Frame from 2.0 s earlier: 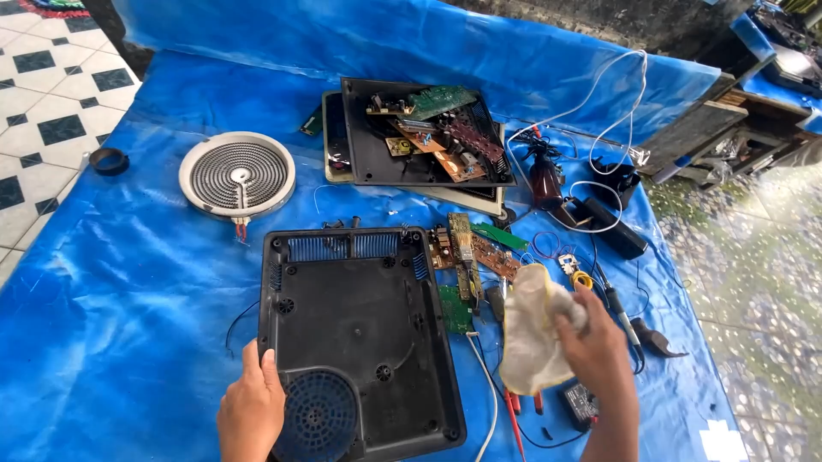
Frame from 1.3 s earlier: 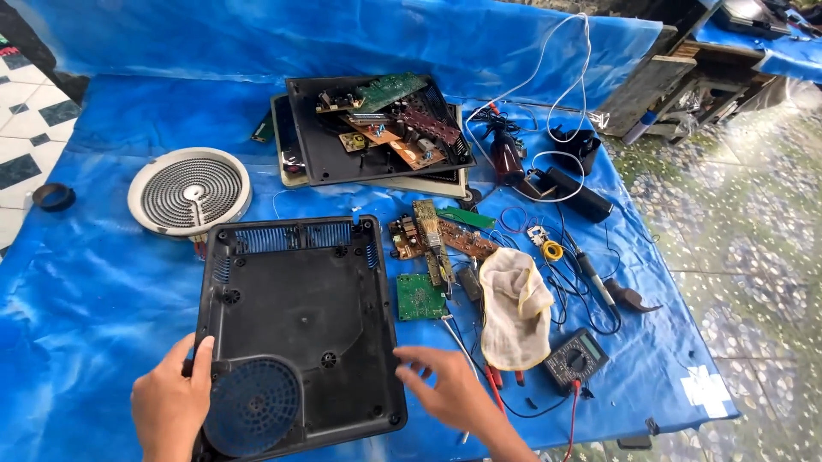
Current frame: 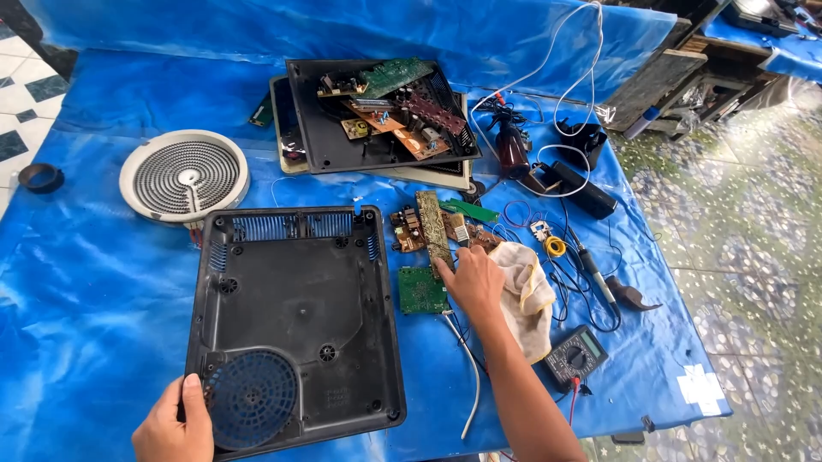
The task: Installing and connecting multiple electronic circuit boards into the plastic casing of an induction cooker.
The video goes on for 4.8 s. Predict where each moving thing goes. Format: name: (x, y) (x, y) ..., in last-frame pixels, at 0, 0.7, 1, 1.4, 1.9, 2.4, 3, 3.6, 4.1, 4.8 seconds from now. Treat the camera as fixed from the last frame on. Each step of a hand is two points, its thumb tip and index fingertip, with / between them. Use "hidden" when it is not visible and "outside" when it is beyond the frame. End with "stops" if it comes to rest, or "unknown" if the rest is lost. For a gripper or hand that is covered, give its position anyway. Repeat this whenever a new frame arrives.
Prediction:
long dark green circuit board: (434, 234) (470, 226) (483, 235) (476, 242) (515, 253) (526, 259) (492, 243) (550, 217) (524, 232) (328, 279)
thin black wire: hidden hidden (507, 264) hidden hidden hidden (497, 268) hidden hidden (421, 374)
left hand: (192, 377)/(193, 381) (192, 378)/(197, 384) (191, 378)/(185, 378) (189, 378)/(186, 380) (189, 378)/(185, 379) (220, 357)/(181, 335) (488, 282)/(479, 251) (494, 300)/(480, 313) (486, 313)/(460, 271) (206, 373)/(168, 354)
right hand: (434, 258)/(461, 263) (482, 253)/(467, 261) (488, 271)/(476, 273) (506, 278)/(494, 270) (549, 272)/(548, 267) (580, 285)/(572, 278) (558, 284)/(547, 274) (586, 264)/(583, 253) (571, 268)/(564, 260) (378, 266)/(369, 262)

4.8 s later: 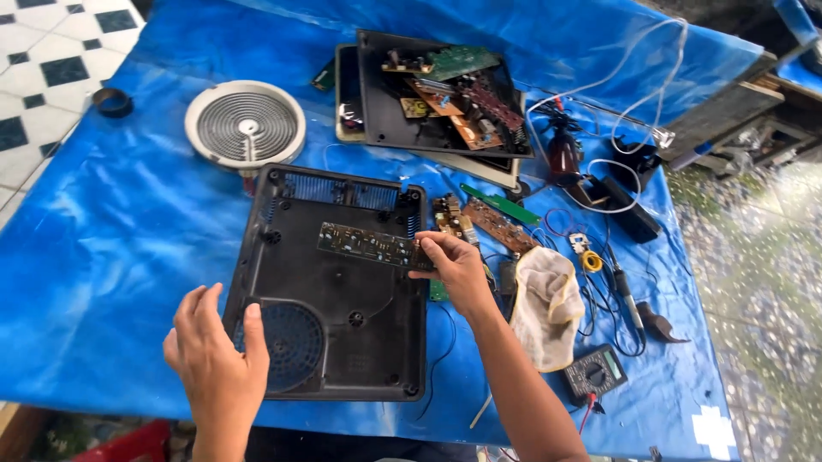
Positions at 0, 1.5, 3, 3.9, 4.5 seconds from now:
long dark green circuit board: (372, 246) (324, 222) (324, 221) (327, 224) (330, 226)
left hand: (253, 312)/(219, 287) (249, 319)/(224, 307) stops
right hand: (425, 242)/(414, 237) (372, 243)/(369, 224) (373, 245)/(378, 227) (362, 247)/(362, 208) (370, 242)/(363, 216)

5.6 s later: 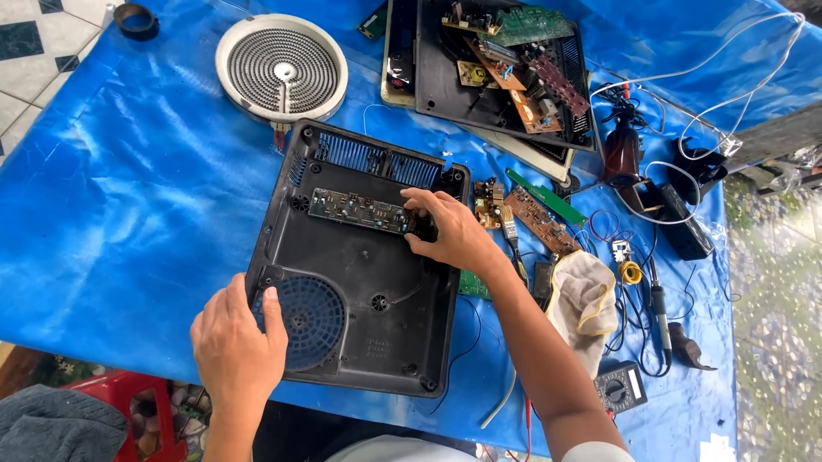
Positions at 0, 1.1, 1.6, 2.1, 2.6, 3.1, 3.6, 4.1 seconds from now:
long dark green circuit board: (363, 212) (369, 203) (375, 231) (370, 210) (366, 203) (367, 195) (355, 195) (353, 195)
right hand: (408, 238)/(403, 193) (427, 222)/(423, 197) (433, 213)/(430, 202) (429, 217)/(419, 211) (419, 210)/(413, 203) (408, 225)/(413, 191) (406, 224)/(404, 198) (405, 226)/(401, 196)

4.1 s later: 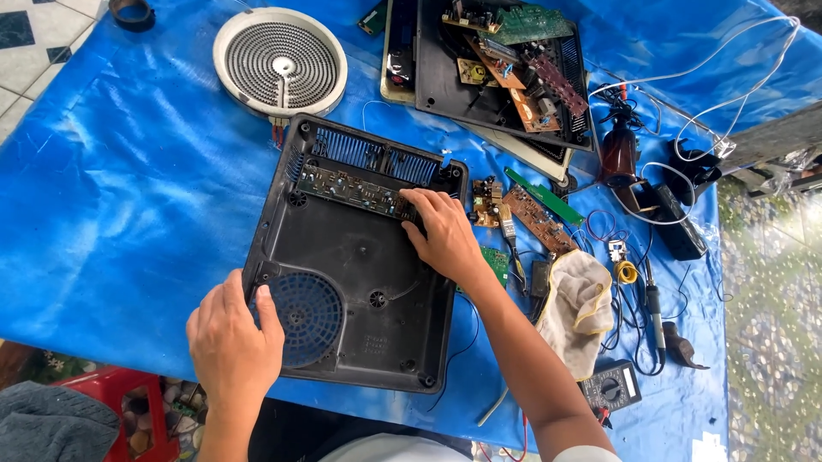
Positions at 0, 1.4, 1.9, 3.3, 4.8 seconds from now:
long brown circuit board: (539, 221) (539, 221) (535, 213) (341, 250) (344, 251)
short white wire: hidden hidden hidden (410, 219) (401, 235)
left hand: (262, 290)/(241, 272) (261, 290)/(243, 273) (262, 290)/(243, 275) (255, 292)/(240, 273) (358, 288)/(369, 248)
right hand: (404, 222)/(402, 193) (454, 212)/(455, 193) (527, 232)/(551, 204) (337, 270)/(333, 226) (412, 236)/(410, 233)

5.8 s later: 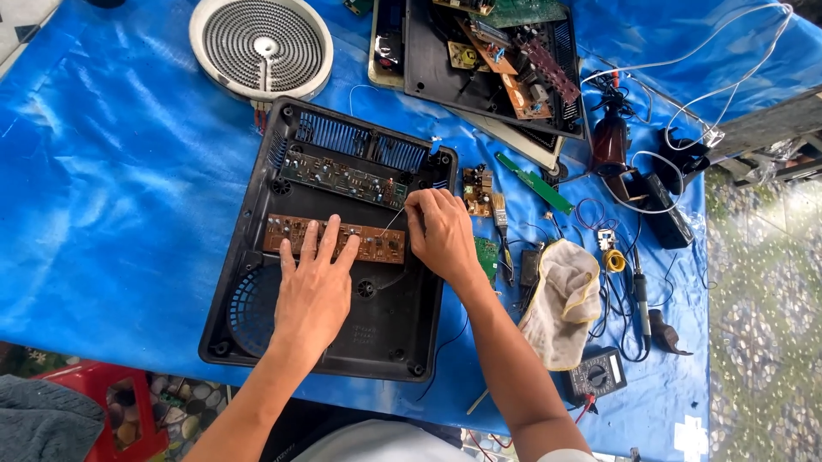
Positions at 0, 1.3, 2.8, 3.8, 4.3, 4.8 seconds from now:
left hand: (342, 275)/(354, 243) (345, 274)/(344, 237) (240, 283)/(227, 258) stops
right hand: (409, 208)/(409, 206) (602, 246)/(602, 245) (546, 203)/(544, 193) (383, 261)/(377, 226) (378, 266)/(369, 231) (378, 267)/(367, 229)

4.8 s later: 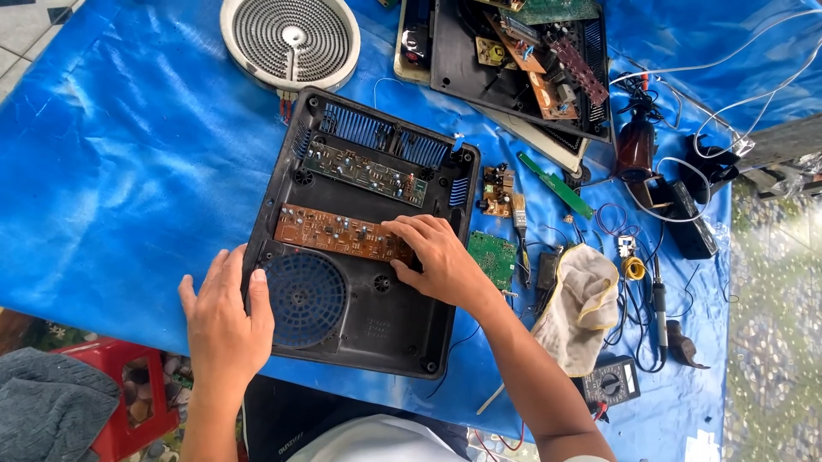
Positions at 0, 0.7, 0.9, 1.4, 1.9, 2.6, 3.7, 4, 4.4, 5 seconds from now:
narrow bright green circuit board: (555, 185) (555, 185) (555, 185) (555, 185) (570, 191) (495, 179) (359, 207) stops
right hand: (393, 262)/(384, 224) (392, 267)/(385, 222) (428, 247)/(430, 211) (549, 235)/(562, 215) (571, 207)/(573, 200) (509, 214)/(507, 187) (385, 227)/(386, 200) (385, 223)/(387, 203) (385, 218)/(391, 203) (395, 213)/(398, 201)

